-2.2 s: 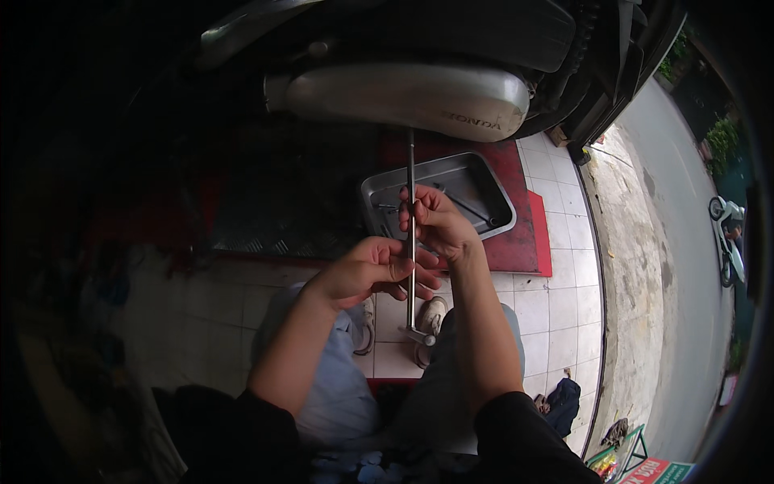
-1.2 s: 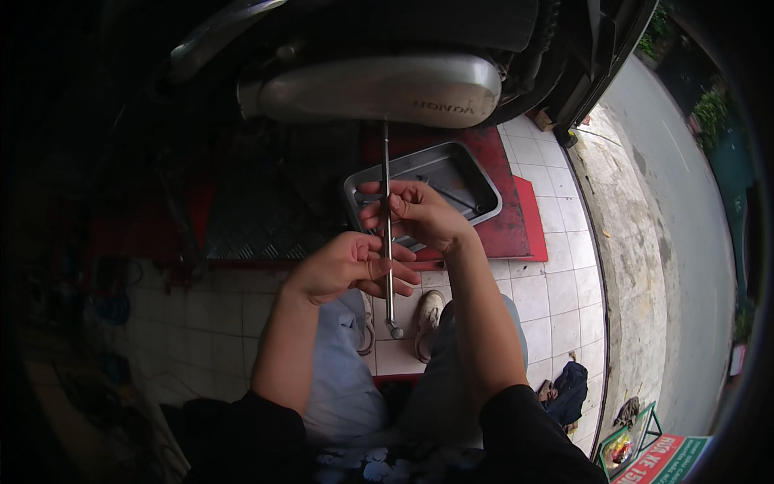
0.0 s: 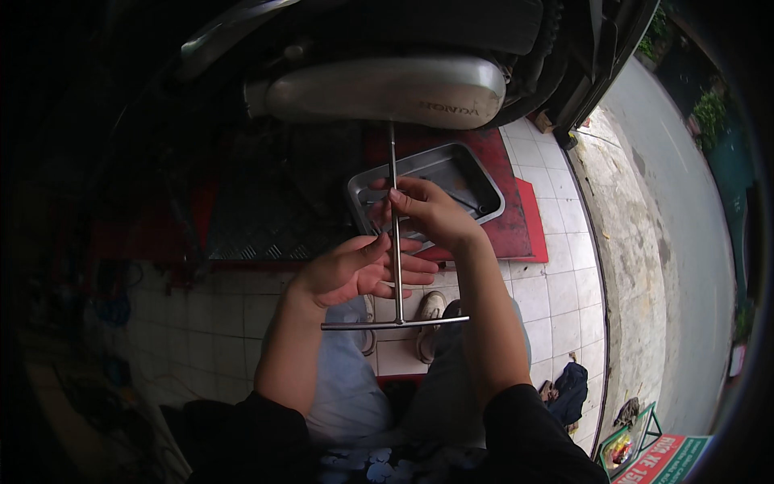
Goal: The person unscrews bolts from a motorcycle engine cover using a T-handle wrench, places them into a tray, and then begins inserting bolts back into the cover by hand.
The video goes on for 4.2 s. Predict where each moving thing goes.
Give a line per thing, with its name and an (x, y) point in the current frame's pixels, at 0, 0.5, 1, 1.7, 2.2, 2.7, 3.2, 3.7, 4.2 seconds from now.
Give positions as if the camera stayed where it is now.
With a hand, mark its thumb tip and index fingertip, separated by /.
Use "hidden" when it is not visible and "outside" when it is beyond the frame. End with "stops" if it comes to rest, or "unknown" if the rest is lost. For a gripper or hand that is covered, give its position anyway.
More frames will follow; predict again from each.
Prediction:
left hand: (384, 231)/(421, 249) (366, 212)/(414, 240) (409, 271)/(415, 254) (397, 251)/(396, 252) (408, 261)/(405, 262) (408, 257)/(408, 260) (413, 277)/(411, 253) (413, 255)/(424, 235) (402, 265)/(419, 237)
right hand: (389, 195)/(378, 186) (387, 194)/(386, 178) (391, 211)/(380, 186) (392, 202)/(376, 189) (399, 204)/(383, 187) (400, 199)/(383, 182) (393, 198)/(384, 185) (399, 197)/(384, 179) (404, 198)/(384, 174)

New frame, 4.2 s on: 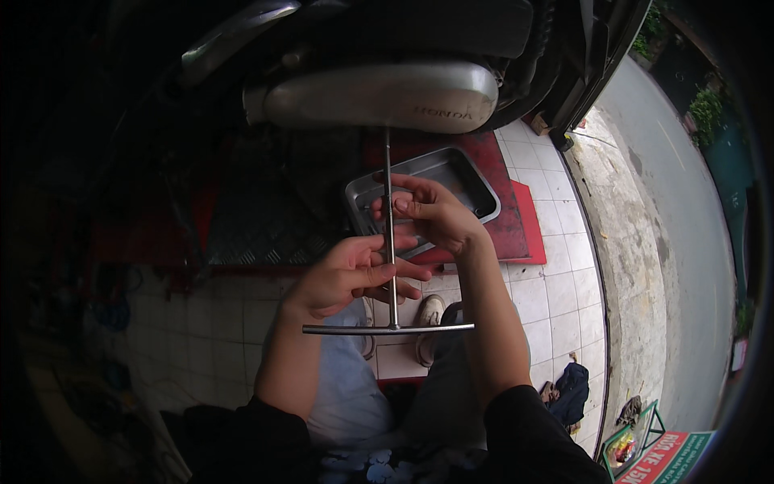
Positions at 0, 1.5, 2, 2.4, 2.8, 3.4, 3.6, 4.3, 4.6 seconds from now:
metal T-handle wrench: (391, 238) (399, 239) (400, 240) (391, 240) (404, 239) (407, 248) (421, 238) (434, 241) (429, 239)
left hand: (399, 267)/(415, 240) (402, 254)/(417, 234) (415, 279)/(427, 253) (404, 279)/(413, 245) (415, 272)/(426, 246) (427, 266)/(433, 276) (419, 255)/(418, 264) (392, 131)/(385, 132) (392, 134)/(385, 134)
right hand: (400, 202)/(380, 179) (397, 213)/(380, 192) (385, 209)/(377, 194) (387, 209)/(379, 191) (400, 214)/(377, 193) (398, 179)/(387, 181) (414, 172)/(402, 174) (428, 180)/(412, 176) (422, 179)/(406, 177)

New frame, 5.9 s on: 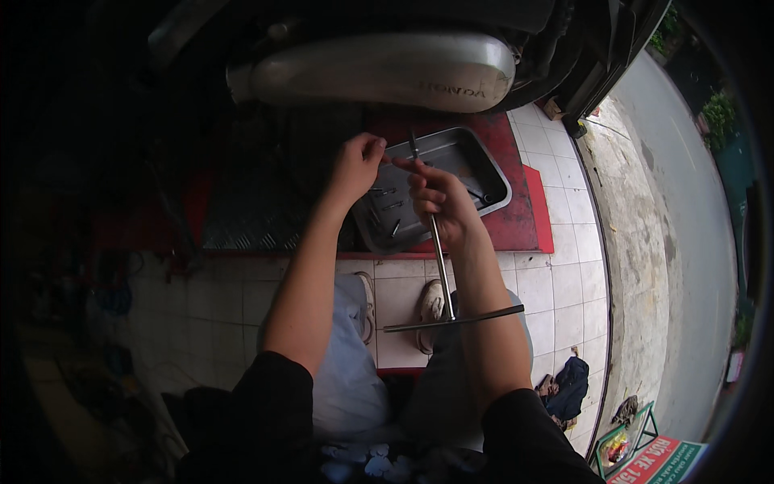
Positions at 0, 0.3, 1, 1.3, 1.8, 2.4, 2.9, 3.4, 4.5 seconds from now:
metal T-handle wrench: (435, 235) (434, 234) (432, 234) (430, 235) (385, 237) (343, 222) (329, 221) (332, 222) (313, 221)
left hand: (388, 145)/(386, 146) (382, 123)/(369, 110) (374, 129)/(369, 106) (369, 130)/(367, 113) (343, 132)/(363, 145) (321, 119)/(337, 128) (320, 113)/(333, 121) (323, 114)/(336, 121) (317, 120)/(324, 133)
right hand: (423, 162)/(402, 161) (421, 163)/(401, 163) (418, 165)/(397, 164) (416, 166)/(395, 166) (369, 165)/(355, 172) (343, 193)/(319, 196) (326, 217)/(312, 232) (330, 213)/(323, 232) (303, 232)/(279, 237)

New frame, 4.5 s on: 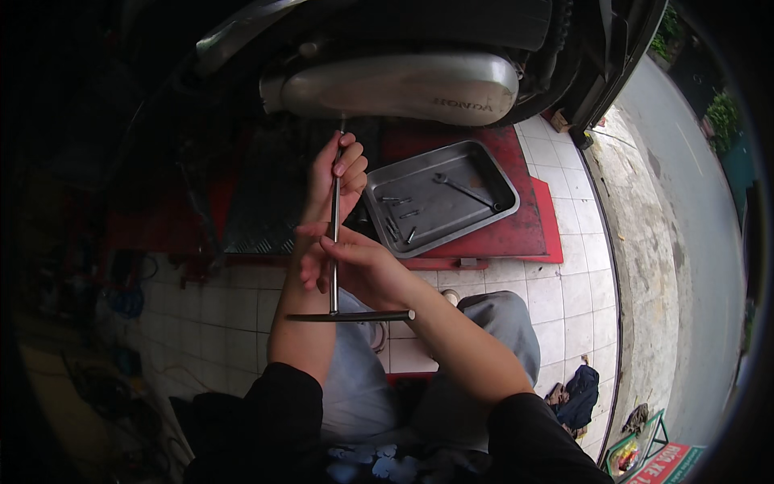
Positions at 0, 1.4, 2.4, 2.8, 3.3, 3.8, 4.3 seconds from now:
right hand: (327, 232)/(304, 237) (308, 270)/(310, 319) (305, 281)/(306, 305) (308, 291)/(301, 314) (310, 298)/(321, 325) (333, 303)/(337, 324) (326, 274)/(329, 302)

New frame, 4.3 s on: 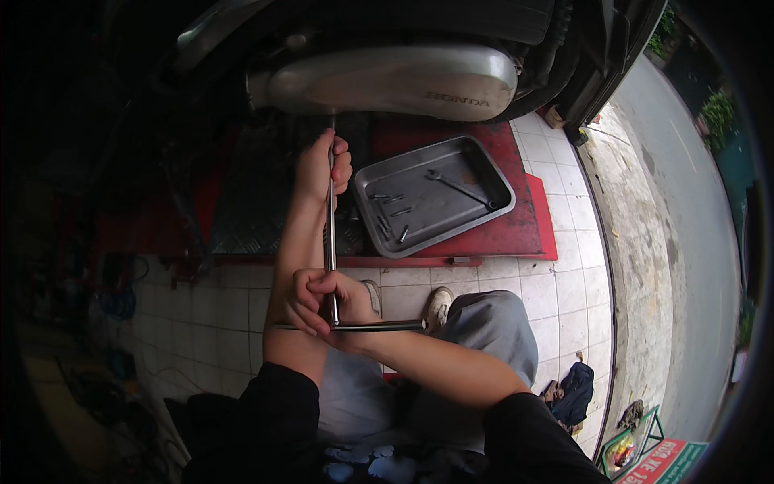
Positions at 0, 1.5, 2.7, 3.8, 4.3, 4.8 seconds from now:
metal T-handle wrench: (331, 226) (321, 227) (342, 225) (351, 220) (344, 225) (338, 226)
left hand: (329, 130)/(338, 150) (340, 134)/(342, 159) (351, 154)/(361, 172) (346, 169)/(360, 188) (337, 167)/(350, 183) (329, 168)/(331, 180)
right hand: (317, 277)/(321, 306) (311, 253)/(307, 261) (342, 216)/(341, 250) (347, 221)/(347, 239) (361, 227)/(351, 220) (268, 335)/(295, 323)

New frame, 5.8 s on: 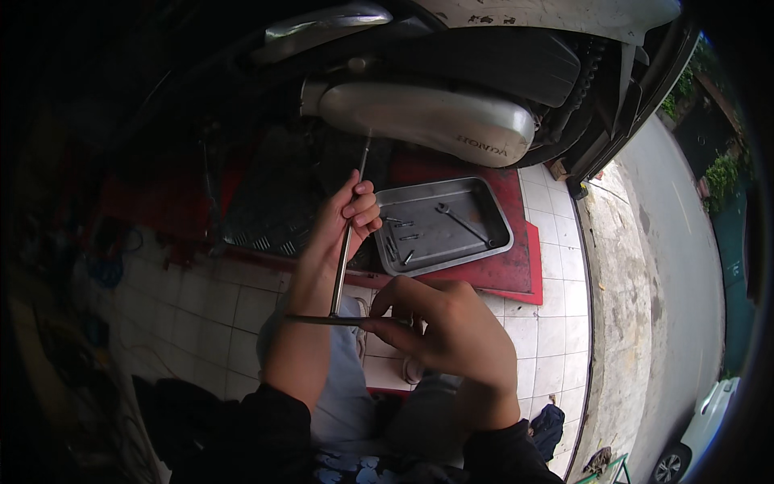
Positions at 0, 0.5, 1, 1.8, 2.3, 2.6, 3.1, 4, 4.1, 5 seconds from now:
metal T-handle wrench: (347, 236) (356, 231) (358, 228) (355, 223) (352, 267) (368, 255) (357, 254) (354, 241) (355, 239) (347, 246)
left hand: (354, 171)/(358, 192) (351, 173)/(363, 193) (344, 348)/(349, 288) (349, 320)/(353, 312) (320, 284)/(328, 275) (347, 289)/(349, 278) (337, 298)/(324, 253) (321, 272)/(316, 251) (316, 269)/(306, 252) (321, 278)/(330, 285)
right hand: (376, 324)/(386, 308) (324, 335)/(340, 310) (334, 321)/(371, 289) (354, 336)/(351, 318) (416, 310)/(401, 311) (386, 289)/(353, 299) (368, 296)/(382, 258) (347, 270)/(361, 260) (341, 272)/(362, 254) (343, 314)/(337, 281)

